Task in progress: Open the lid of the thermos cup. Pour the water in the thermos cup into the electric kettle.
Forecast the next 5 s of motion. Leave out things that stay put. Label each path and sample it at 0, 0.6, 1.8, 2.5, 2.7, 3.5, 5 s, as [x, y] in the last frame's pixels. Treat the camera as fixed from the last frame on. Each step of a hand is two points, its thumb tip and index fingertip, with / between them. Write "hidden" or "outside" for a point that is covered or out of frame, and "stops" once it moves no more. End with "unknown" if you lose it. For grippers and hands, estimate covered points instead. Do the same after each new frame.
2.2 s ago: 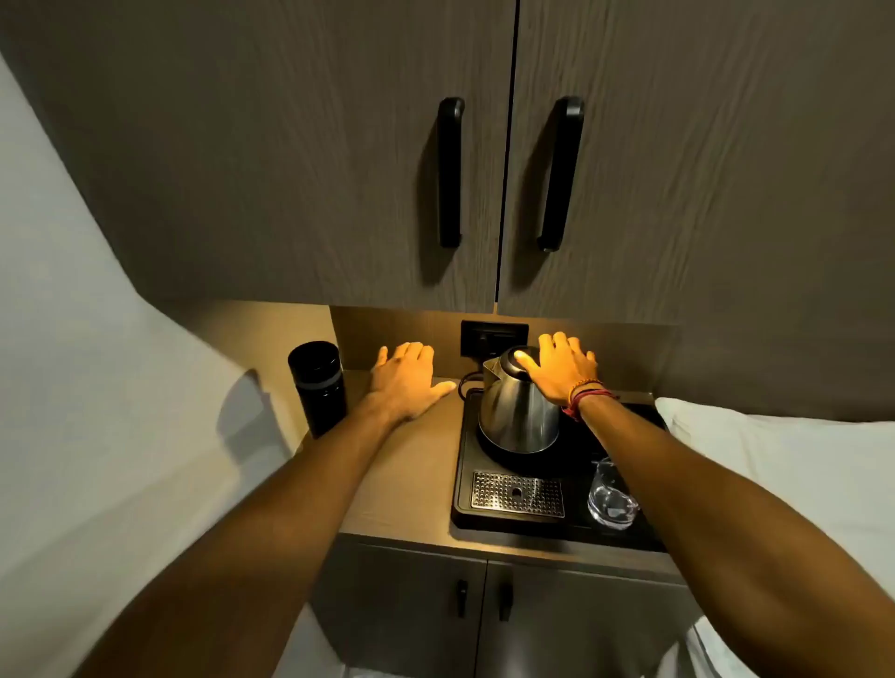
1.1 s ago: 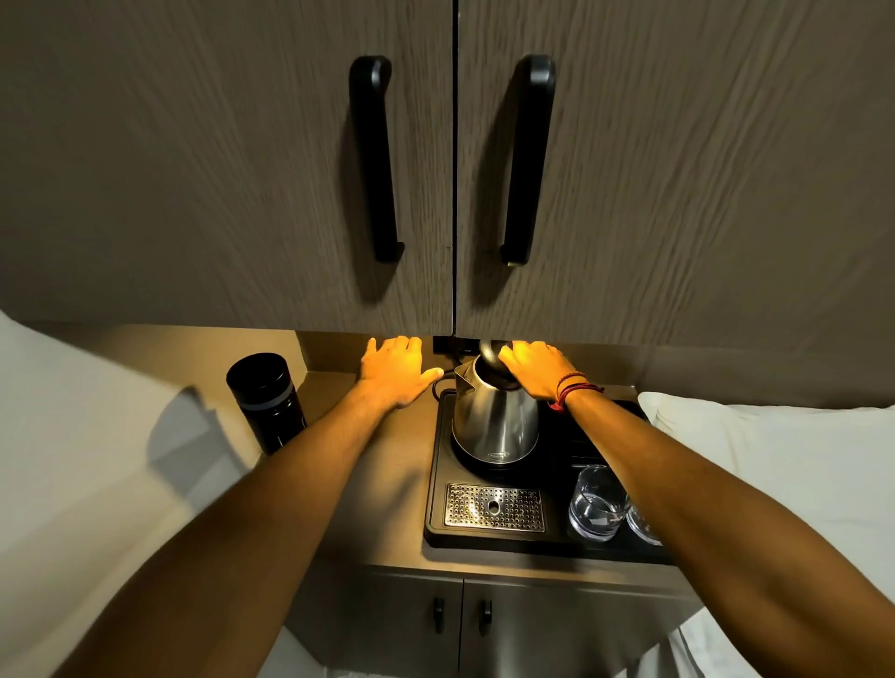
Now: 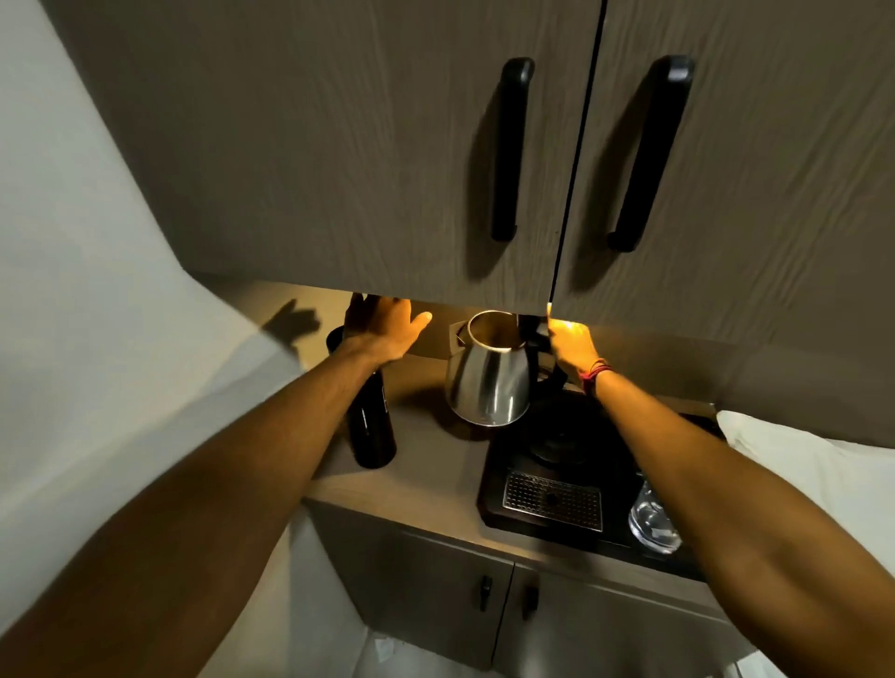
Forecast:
stainless steel electric kettle: [491, 372] [430, 405] stops
round black thermos lid: [343, 344] [358, 339] [347, 324] [340, 465] hidden hidden [335, 470]
left hand: [429, 314]/[402, 304] [381, 333]/[351, 313] [370, 336]/[339, 304] [347, 483]/[331, 455] [365, 453]/[328, 413] [398, 395]/[370, 363] [394, 413]/[371, 374]
right hand: [559, 353]/[554, 365] [489, 360]/[482, 377] [464, 361]/[467, 335] [469, 352]/[467, 346] [472, 353]/[470, 348] [467, 361]/[469, 345] [468, 359]/[470, 358]

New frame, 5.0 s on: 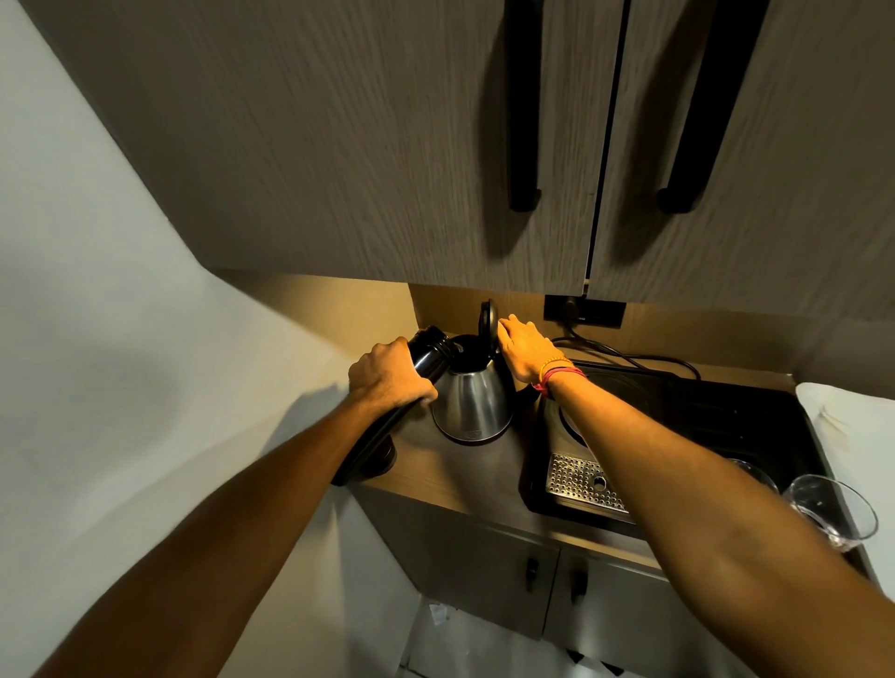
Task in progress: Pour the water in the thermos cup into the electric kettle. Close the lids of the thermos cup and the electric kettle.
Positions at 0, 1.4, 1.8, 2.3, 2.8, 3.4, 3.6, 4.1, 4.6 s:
stainless steel electric kettle: [473, 393] [473, 393] [473, 393] [473, 393] [463, 393] [453, 397] stops
black thermos cup: [393, 405] [400, 389] [384, 359] [388, 380] stops
round black thermos lid: [379, 459] [379, 459] [379, 459] [379, 459] [378, 451] [372, 312] [379, 316] [381, 321] [373, 326]
left hand: [428, 400]/[404, 359] [446, 369]/[414, 343] [410, 348]/[377, 330] [415, 374]/[377, 354] [381, 467]/[371, 435] [393, 326]/[369, 292] [399, 330]/[380, 298] [405, 343]/[382, 306] [449, 351]/[436, 290]
right hand: [505, 339]/[507, 337] [510, 355]/[505, 322] [509, 355]/[504, 329] [485, 330]/[491, 349] [453, 347]/[481, 346] [430, 350]/[443, 325] [433, 354]/[446, 327] [419, 374]/[445, 333] [482, 384]/[501, 332]

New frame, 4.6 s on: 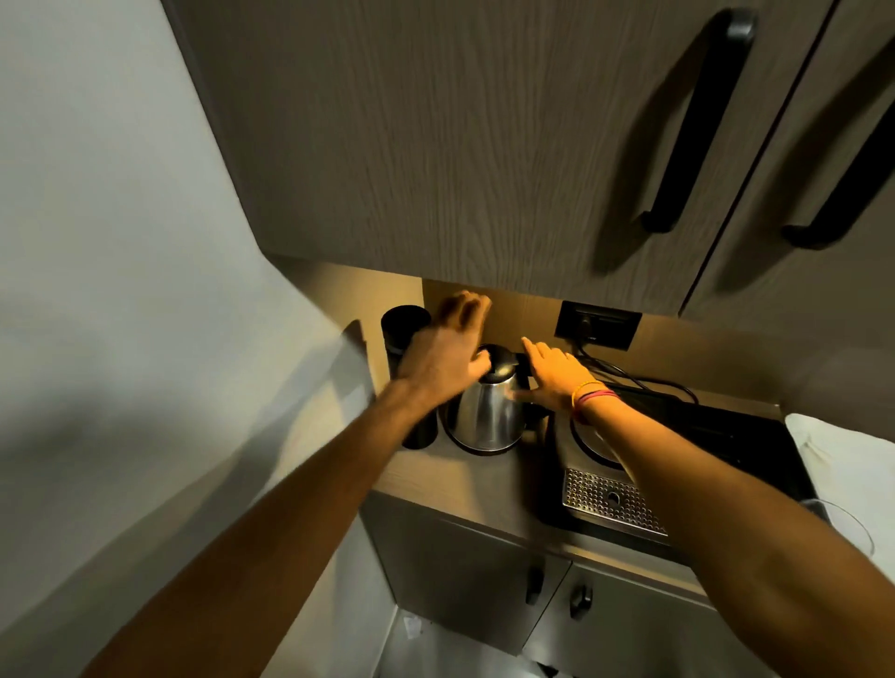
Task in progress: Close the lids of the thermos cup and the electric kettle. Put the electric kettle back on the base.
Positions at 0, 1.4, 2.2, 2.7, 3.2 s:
stainless steel electric kettle: [488, 403] [645, 399] [645, 406] stops
left hand: [488, 360]/[480, 299] [655, 411]/[639, 339] [655, 414]/[629, 344] [642, 413]/[643, 342] [650, 411]/[640, 326]
right hand: [509, 395]/[527, 345] [697, 377]/[697, 364] [689, 380]/[687, 370] [691, 387]/[697, 379] [699, 394]/[719, 380]

